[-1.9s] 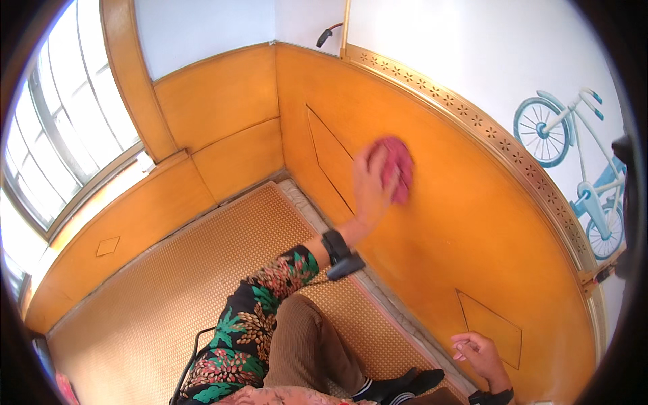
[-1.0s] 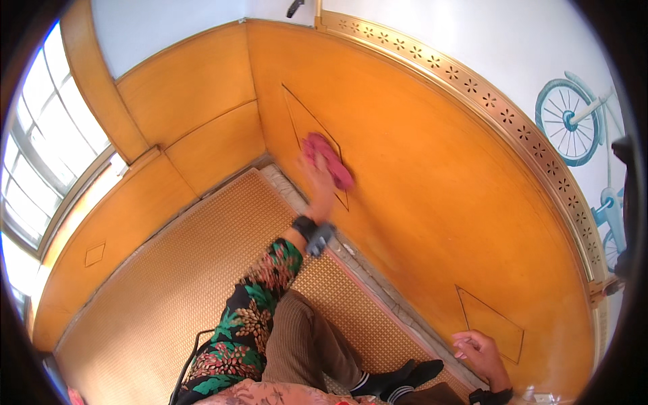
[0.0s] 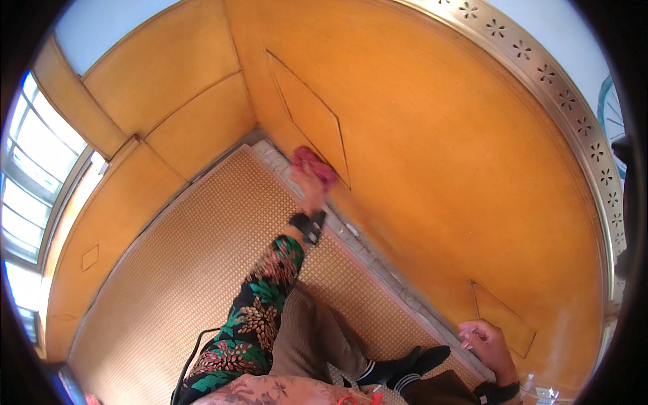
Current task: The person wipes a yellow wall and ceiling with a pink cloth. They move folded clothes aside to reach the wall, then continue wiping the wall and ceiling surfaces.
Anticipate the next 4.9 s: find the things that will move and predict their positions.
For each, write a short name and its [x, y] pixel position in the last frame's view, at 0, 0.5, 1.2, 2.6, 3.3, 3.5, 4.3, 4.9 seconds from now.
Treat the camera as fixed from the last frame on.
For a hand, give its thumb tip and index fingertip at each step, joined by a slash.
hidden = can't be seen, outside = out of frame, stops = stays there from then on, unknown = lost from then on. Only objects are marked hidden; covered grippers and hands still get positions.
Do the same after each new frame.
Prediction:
pink cloth: [315, 167] [329, 181] [451, 164] [342, 84] [359, 89] [490, 159] [532, 275] [472, 232]
left hand: [304, 161]/[300, 159] [325, 171]/[318, 166] [436, 156]/[444, 130] [333, 83]/[313, 71] [366, 87]/[343, 69] [493, 179]/[505, 155] [522, 290]/[543, 287] [470, 239]/[489, 239]
right hand: [466, 336]/[461, 328] [465, 335]/[462, 327] [461, 333]/[457, 325] [459, 333]/[456, 324] [462, 340]/[457, 330] [457, 342]/[453, 331] [453, 359]/[450, 347] [456, 370]/[453, 358]

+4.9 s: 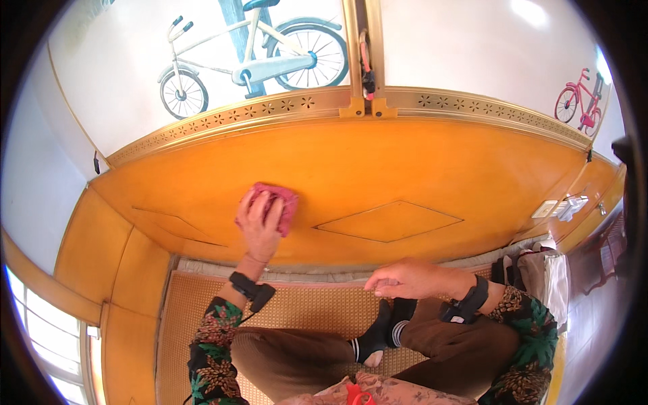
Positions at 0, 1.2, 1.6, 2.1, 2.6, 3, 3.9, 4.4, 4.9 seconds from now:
pink cloth: [270, 208] [280, 224] [326, 219] [248, 244] [259, 261] [221, 202] [129, 196] [138, 192] [124, 187]
left hand: [281, 211]/[284, 199] [294, 240]/[308, 230] [334, 239]/[344, 232] [236, 241]/[233, 225] [252, 259]/[236, 240] [195, 368]/[189, 372] outside stops
right hand: [377, 295]/[369, 289] [381, 305]/[373, 300] [373, 296]/[364, 291] [315, 248]/[314, 242] [241, 252]/[233, 241] [240, 220]/[222, 215] [134, 195]/[120, 195] [147, 197]/[136, 193] [130, 188]/[121, 188]

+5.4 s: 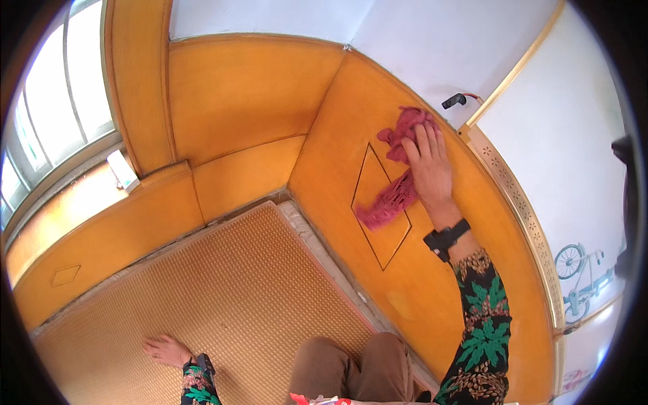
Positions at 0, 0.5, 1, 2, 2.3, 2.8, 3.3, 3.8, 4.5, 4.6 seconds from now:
pink cloth: [405, 145] [337, 80] [272, 63] [238, 65] [222, 82] [198, 144] [210, 176] [296, 148] [214, 188] [192, 198]
right hand: [413, 151]/[407, 137] [345, 82]/[342, 73] [281, 78]/[283, 59] [233, 77]/[245, 54] [233, 79]/[233, 59] [206, 155]/[205, 139] [215, 182]/[215, 164] [293, 147]/[303, 141] [209, 193]/[223, 178] [185, 207]/[196, 188]

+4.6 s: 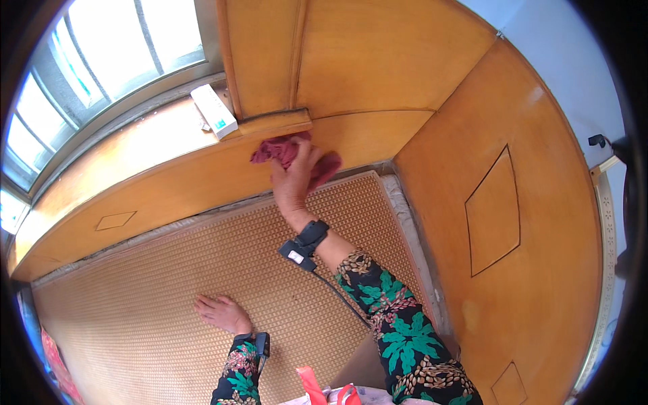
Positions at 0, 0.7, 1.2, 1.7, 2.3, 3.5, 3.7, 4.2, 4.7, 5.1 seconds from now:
pink cloth: [294, 154] [342, 142] [432, 110] [440, 169] [462, 211] [440, 173] [444, 140] [420, 189] [422, 191] [427, 144]
right hand: [283, 162]/[301, 143] [350, 134]/[367, 124] [432, 112]/[439, 100] [439, 169]/[439, 155] [468, 214]/[464, 202] [439, 194]/[440, 183] [431, 154]/[430, 142] [402, 190]/[404, 179] [404, 193]/[405, 184] [407, 157]/[406, 148]

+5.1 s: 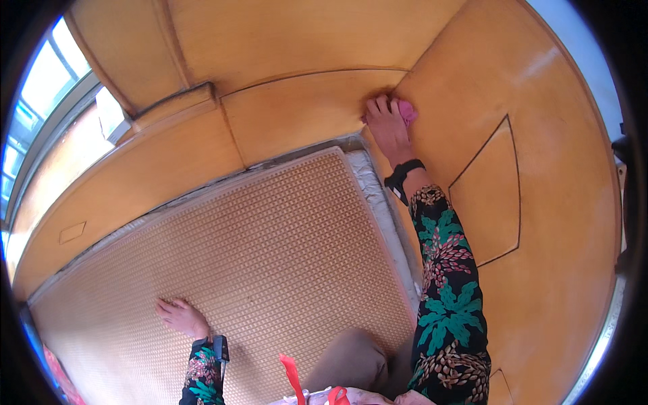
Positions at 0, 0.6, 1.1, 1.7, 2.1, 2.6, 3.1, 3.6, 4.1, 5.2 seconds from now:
pink cloth: [399, 110] [450, 221] [497, 231] [550, 174] [555, 357] [552, 370] [524, 382] [465, 315] [461, 338] [447, 313]
left hand: [173, 300]/[157, 300] [173, 295]/[158, 297] [173, 292]/[158, 294] [171, 290]/[158, 293] [177, 281]/[162, 281] [205, 285]/[186, 280] [181, 303]/[162, 301] [173, 319]/[155, 319] [176, 328]/[158, 326] [169, 329]/[154, 325]
right hand: [375, 127]/[374, 116] [435, 231]/[435, 215] [485, 245]/[489, 229] [542, 188]/[543, 167] [551, 351]/[561, 347] [543, 377]/[550, 371] [510, 392]/[513, 386] [450, 323]/[451, 314] [447, 346]/[447, 335] [436, 325]/[434, 316]

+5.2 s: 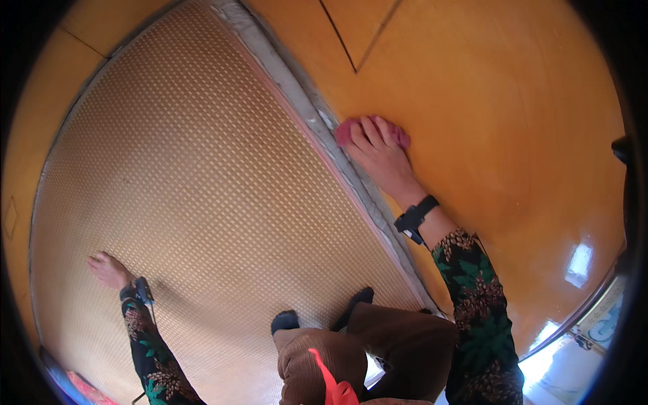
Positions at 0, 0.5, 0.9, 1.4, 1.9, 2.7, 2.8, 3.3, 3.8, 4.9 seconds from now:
pink cloth: [373, 133] [408, 205] [425, 350] outside [553, 264] [589, 250] [585, 255] [610, 271] hidden hidden
left hand: [99, 252]/[90, 256] [228, 265]/[213, 249] [439, 370]/[399, 329] unknown
right hand: [361, 152]/[355, 139] [382, 224]/[380, 222] [426, 336]/[404, 307] unknown

